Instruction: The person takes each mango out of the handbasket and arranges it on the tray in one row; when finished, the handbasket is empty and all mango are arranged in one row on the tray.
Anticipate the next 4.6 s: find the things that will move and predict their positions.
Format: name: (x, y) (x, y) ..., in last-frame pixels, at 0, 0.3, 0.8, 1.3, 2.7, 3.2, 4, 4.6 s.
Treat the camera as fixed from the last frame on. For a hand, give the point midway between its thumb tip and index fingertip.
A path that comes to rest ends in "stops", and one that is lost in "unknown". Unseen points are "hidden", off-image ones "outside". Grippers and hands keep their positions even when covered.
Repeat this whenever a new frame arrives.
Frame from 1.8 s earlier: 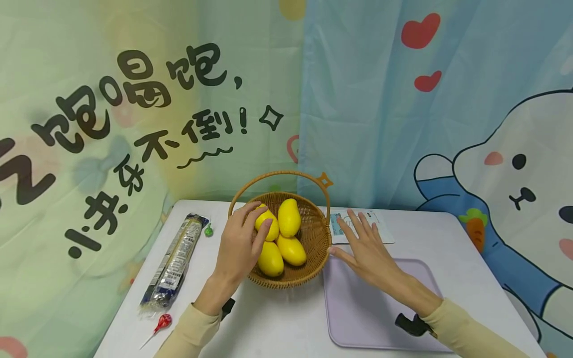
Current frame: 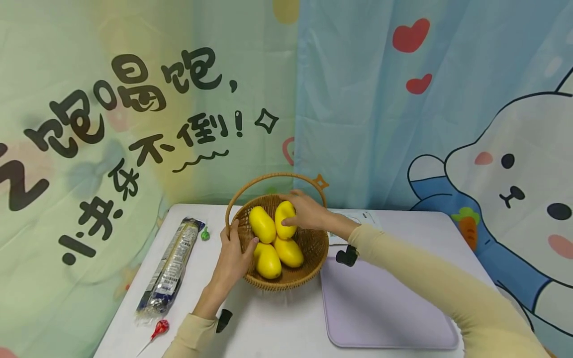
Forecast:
yellow mango: (286, 220) (284, 221) (283, 222) (283, 220) (344, 226) (345, 267) (342, 290) (343, 290)
right hand: (288, 208) (285, 213) (282, 223) (282, 222) (341, 234) (344, 268) (339, 289) (343, 259)

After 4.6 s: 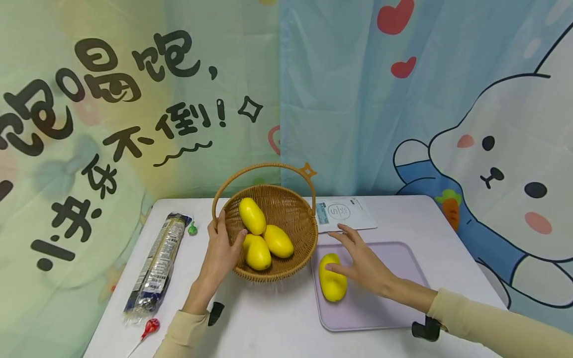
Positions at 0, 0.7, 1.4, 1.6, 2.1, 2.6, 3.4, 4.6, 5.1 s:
yellow mango: (278, 241) (278, 241) (278, 241) (278, 241) (278, 244) (275, 246) (290, 228) (343, 235) (359, 251)
right hand: (333, 247) (293, 206) (273, 213) (276, 222) (278, 240) (274, 244) (290, 227) (343, 233) (359, 247)

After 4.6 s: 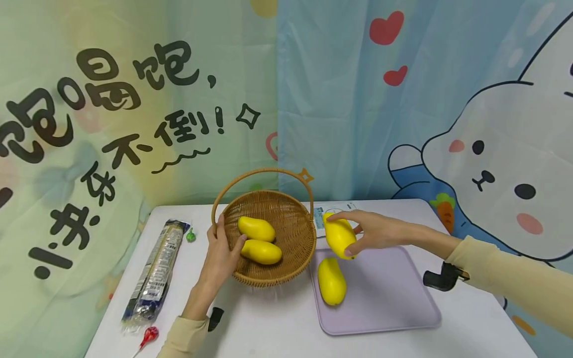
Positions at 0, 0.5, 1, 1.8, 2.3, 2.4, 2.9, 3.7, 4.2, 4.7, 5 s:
yellow mango: (340, 237) (357, 253) (358, 272) stops
right hand: (341, 236) (356, 250) (357, 268) (357, 266) (350, 241) (345, 237) (300, 234) (286, 237) (270, 242) (262, 245) (261, 250)

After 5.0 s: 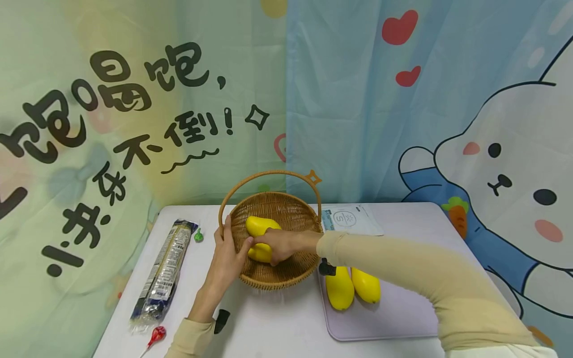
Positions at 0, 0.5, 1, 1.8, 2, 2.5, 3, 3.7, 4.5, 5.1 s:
yellow mango: (264, 253) (265, 254) (268, 253) (302, 235) (317, 236) (367, 236) (389, 255) (389, 274) (391, 276) (396, 275)
right hand: (268, 252) (271, 249) (272, 250) (304, 228) (320, 228) (368, 229) (389, 247) (392, 263) (396, 265) (400, 261)

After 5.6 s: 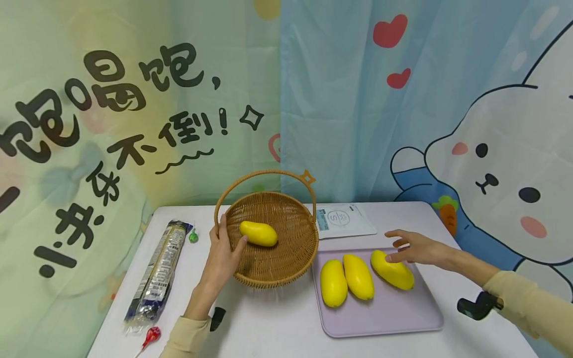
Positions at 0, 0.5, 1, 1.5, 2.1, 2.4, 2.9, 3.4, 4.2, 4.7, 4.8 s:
yellow mango: (259, 234) (259, 234) (259, 234) (259, 234) (258, 232) (258, 233) (258, 235) (259, 240) (279, 240) (335, 240) (352, 237)
right hand: (389, 245) (355, 228) (303, 223) (274, 215) (263, 228) (263, 233) (262, 236) (261, 236) (282, 237) (338, 234) (354, 232)

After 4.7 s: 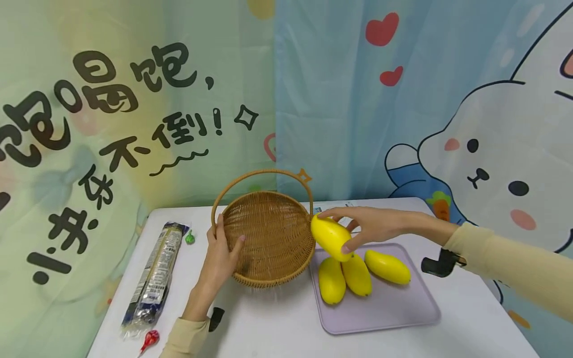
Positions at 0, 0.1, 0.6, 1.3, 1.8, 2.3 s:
yellow mango: (332, 238) (348, 234) (399, 225) (404, 248) (400, 263) (401, 265)
right hand: (335, 231) (350, 229) (400, 220) (402, 244) (400, 256) (402, 257)

